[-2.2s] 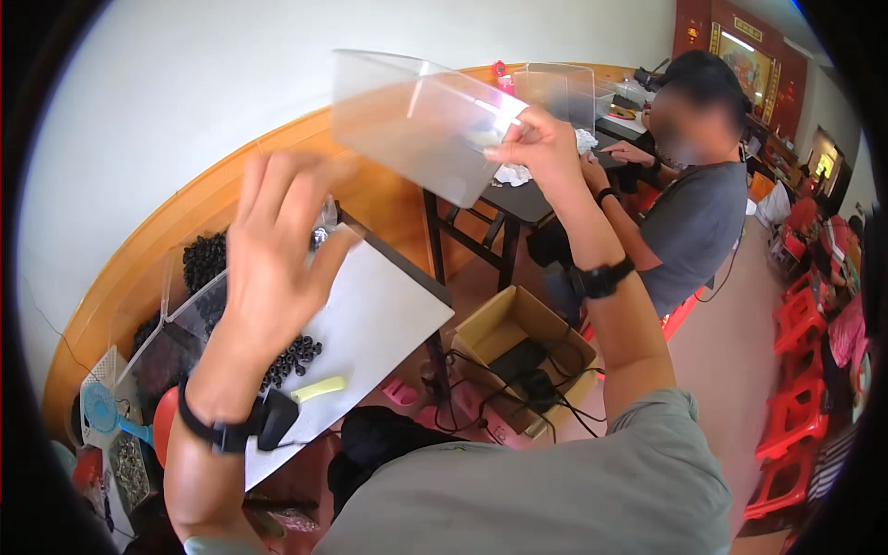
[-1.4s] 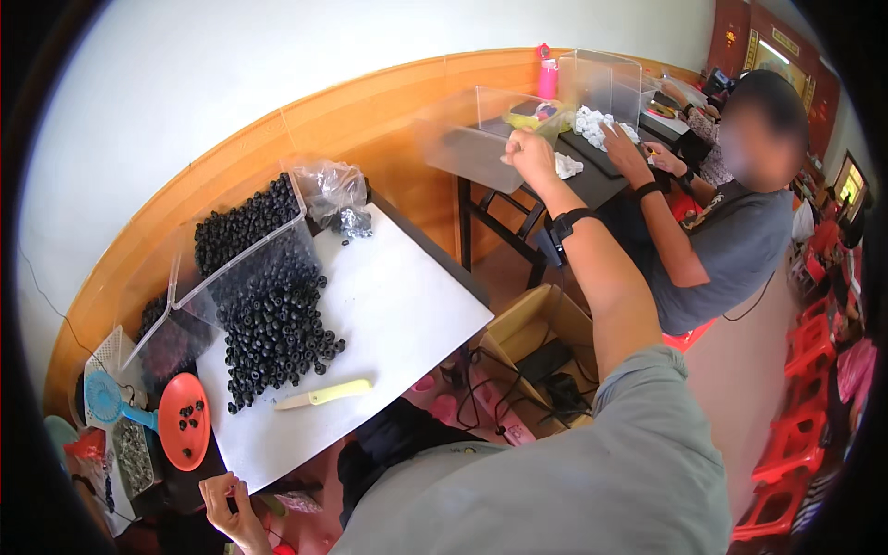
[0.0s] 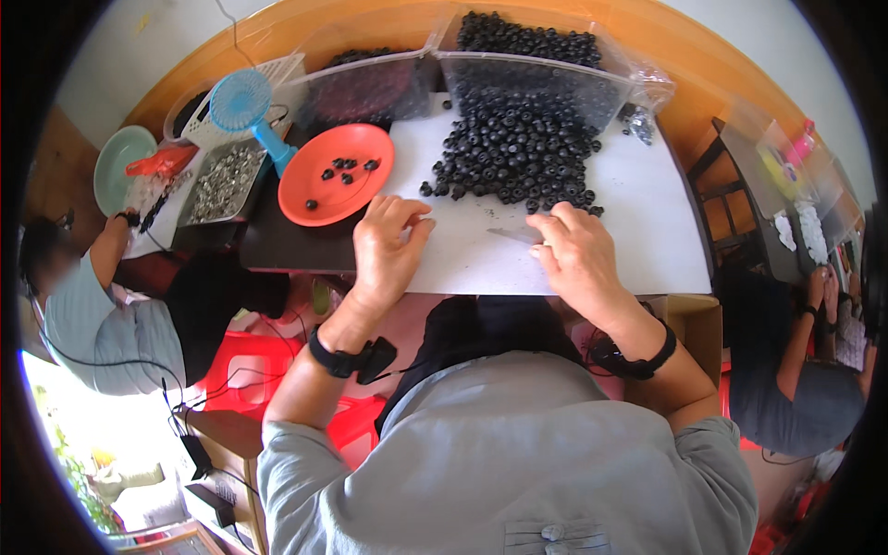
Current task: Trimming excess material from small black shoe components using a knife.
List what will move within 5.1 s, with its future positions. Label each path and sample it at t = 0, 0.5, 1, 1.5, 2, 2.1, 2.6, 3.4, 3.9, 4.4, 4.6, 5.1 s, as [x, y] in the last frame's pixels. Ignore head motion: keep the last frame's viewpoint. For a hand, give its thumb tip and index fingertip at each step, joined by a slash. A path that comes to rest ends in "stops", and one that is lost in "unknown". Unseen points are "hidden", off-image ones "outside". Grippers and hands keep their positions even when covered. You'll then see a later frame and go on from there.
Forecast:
yellow-handled knife: [534, 239] [510, 233] [513, 235] [516, 236] [506, 236] [507, 237] [505, 238] [513, 248] [540, 249] [566, 250] [557, 245] [513, 247]
small black shoe component: [426, 189] [426, 189] [442, 191] [433, 193] [420, 204] [419, 204] [405, 204] [408, 211] stops
left hand: [426, 224]/[425, 212] [425, 214]/[417, 185] [435, 197]/[429, 186] [431, 201]/[433, 191] [414, 209]/[419, 201] [413, 210]/[415, 200] [405, 209]/[401, 199] [441, 222]/[423, 178] unknown
right hand: [536, 247]/[534, 228] [520, 239]/[513, 232] [517, 239]/[515, 227] [517, 242]/[516, 230] [520, 245]/[517, 240] [521, 246]/[518, 241] [518, 246]/[515, 239] [507, 252]/[518, 245] [502, 258]/[513, 253] [516, 254]/[524, 243] [509, 254]/[519, 241] [506, 257]/[515, 244]

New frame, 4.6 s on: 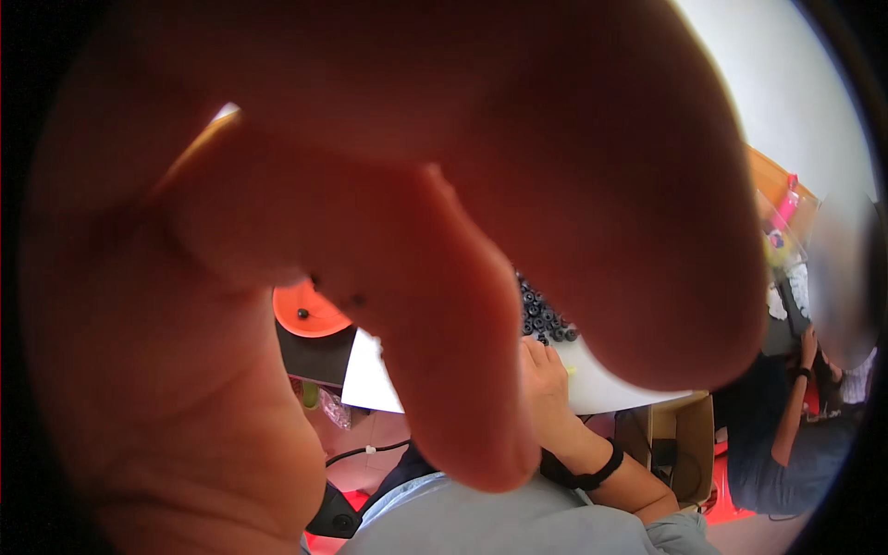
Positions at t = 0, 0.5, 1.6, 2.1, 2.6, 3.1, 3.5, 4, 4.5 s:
yellow-handled knife: [538, 369] [496, 370] [519, 348] [508, 362] [501, 363] [501, 364] [501, 369] [502, 376] [501, 381]
small black shoe component: [398, 337] [398, 337] [438, 339] [463, 355] [466, 362] [464, 362] [460, 359] [362, 293] [348, 300]
left hand: outside outside/[228, 86] [436, 345]/[447, 329] [459, 360]/[471, 344] [462, 364]/[477, 346] [461, 363]/[476, 349] [458, 361]/[472, 344] [364, 303]/[371, 284] [439, 323]/[440, 311]
right hand: [493, 377]/[502, 365] [490, 379]/[499, 368] [514, 347]/[521, 347] [505, 360]/[516, 358] [499, 359]/[521, 370] [495, 361]/[524, 376] [496, 368]/[524, 375] [493, 376]/[523, 382] [492, 378]/[520, 380]

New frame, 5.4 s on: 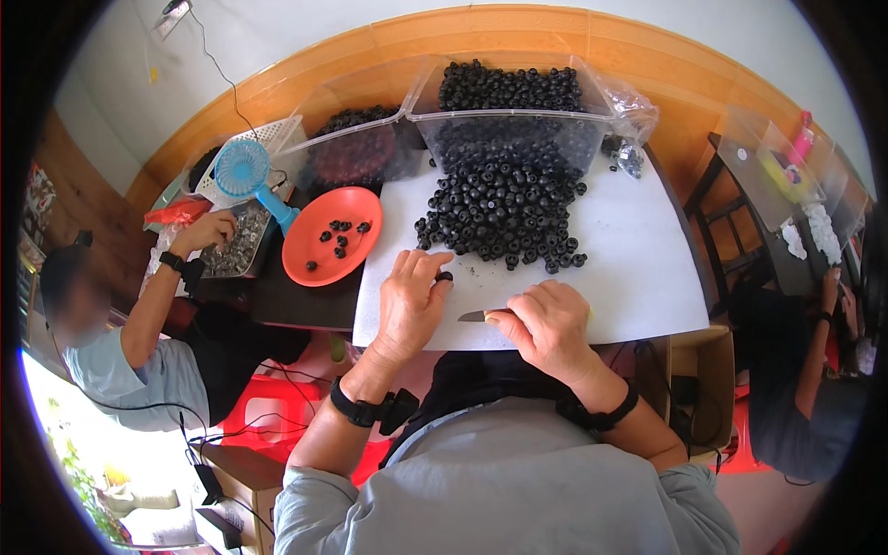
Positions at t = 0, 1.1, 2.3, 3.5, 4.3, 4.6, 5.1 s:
yellow-handled knife: [499, 316] [503, 279] [498, 288] [502, 296] [502, 303] [512, 306] [510, 288]
small black shoe component: [444, 277] [455, 287] [457, 290] [451, 286] [355, 237] stops
small black shoe component: hidden hidden hidden hidden [425, 241] [428, 249] [454, 281]
left hand: [443, 281]/[448, 264] [451, 291]/[458, 276] [456, 293]/[468, 272] [450, 290]/[460, 272] [423, 248]/[422, 236] [424, 258]/[424, 247] [452, 287]/[458, 268]
right hand: [490, 317]/[518, 316] [498, 284]/[518, 281] [493, 288]/[515, 292] [492, 300]/[516, 299] [505, 303]/[517, 303] [523, 306]/[523, 307] [500, 288]/[516, 288]

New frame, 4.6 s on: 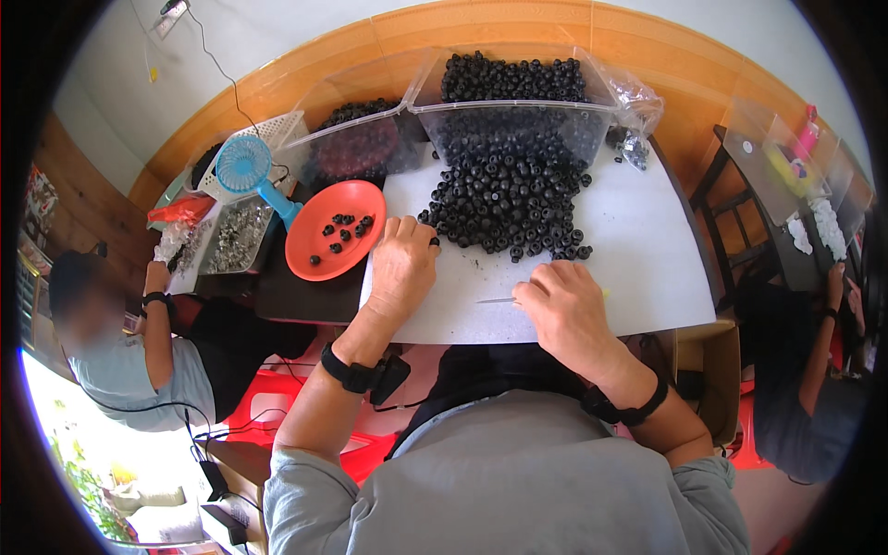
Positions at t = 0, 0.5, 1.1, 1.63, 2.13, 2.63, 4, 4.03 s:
yellow-handled knife: [519, 298] [517, 280] [509, 286] [505, 286] [503, 288] [506, 291] [515, 274] [513, 276]
small black shoe component: [434, 241] [460, 274] [469, 288] stops
left hand: [430, 251]/[430, 239] [458, 279]/[464, 260] [469, 295]/[482, 269] stops
right hand: [530, 299]/[530, 300] [507, 280]/[523, 280] [499, 283]/[529, 293] [497, 283]/[526, 292] [494, 288]/[527, 297] [495, 291]/[527, 296] [502, 277]/[529, 289] [501, 275]/[528, 288]

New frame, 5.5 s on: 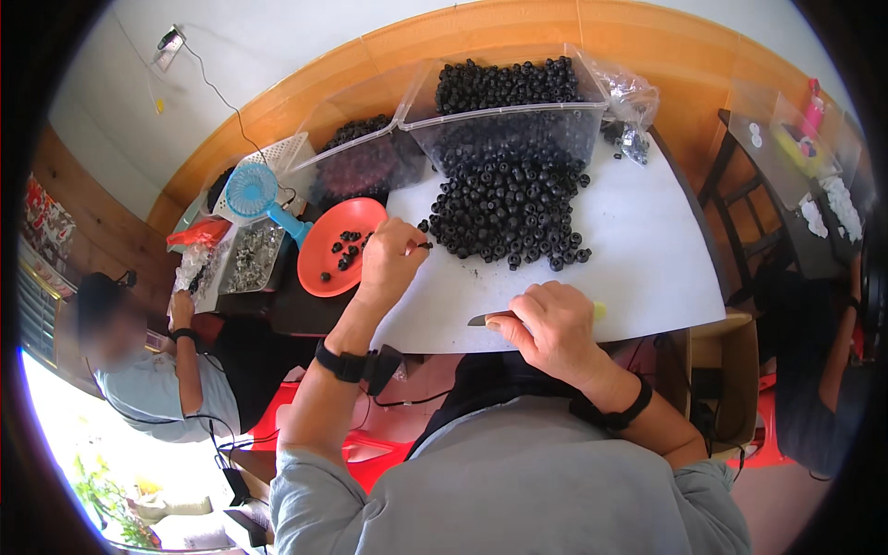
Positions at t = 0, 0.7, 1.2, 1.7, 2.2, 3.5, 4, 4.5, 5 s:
yellow-handled knife: [508, 319] [510, 319] [509, 318] [510, 317] [512, 315] [510, 315] [512, 315] [502, 286] [501, 283]
small black shoe component: [426, 246] [431, 263] [431, 256] [435, 260] [443, 258] hidden [440, 271] [463, 276] [463, 287]
left hand: [420, 252]/[420, 243] [432, 265]/[429, 256] [429, 259]/[425, 255] [435, 265]/[430, 256] [440, 267]/[440, 257] [434, 270]/[438, 257] [439, 276]/[439, 270] [455, 279]/[467, 264] [459, 290]/[471, 269]
right hand: [494, 322]/[523, 320] [495, 323]/[521, 315] [496, 321]/[524, 319] [493, 320]/[520, 315] [495, 320]/[522, 315] [496, 318]/[526, 315] [499, 317]/[525, 314] [485, 284]/[513, 288] [487, 281]/[514, 287]

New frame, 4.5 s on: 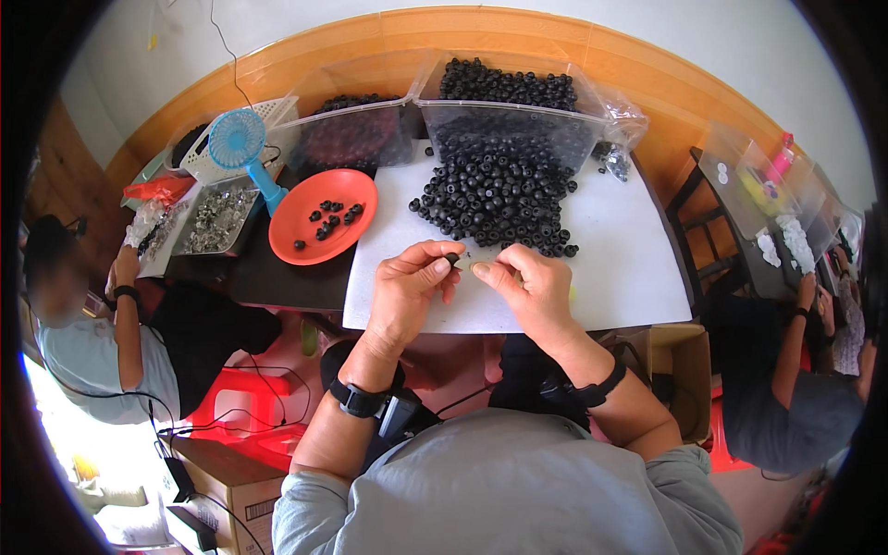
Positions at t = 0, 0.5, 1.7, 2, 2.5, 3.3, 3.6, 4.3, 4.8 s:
small black shoe component: [452, 258] [453, 269] [453, 274] [452, 272] stops
left hand: [445, 261]/[456, 247] [448, 271]/[463, 252] [450, 278]/[466, 258] [449, 273]/[464, 255] [444, 276]/[459, 257] [436, 274]/[451, 257] [438, 274]/[452, 260] stops

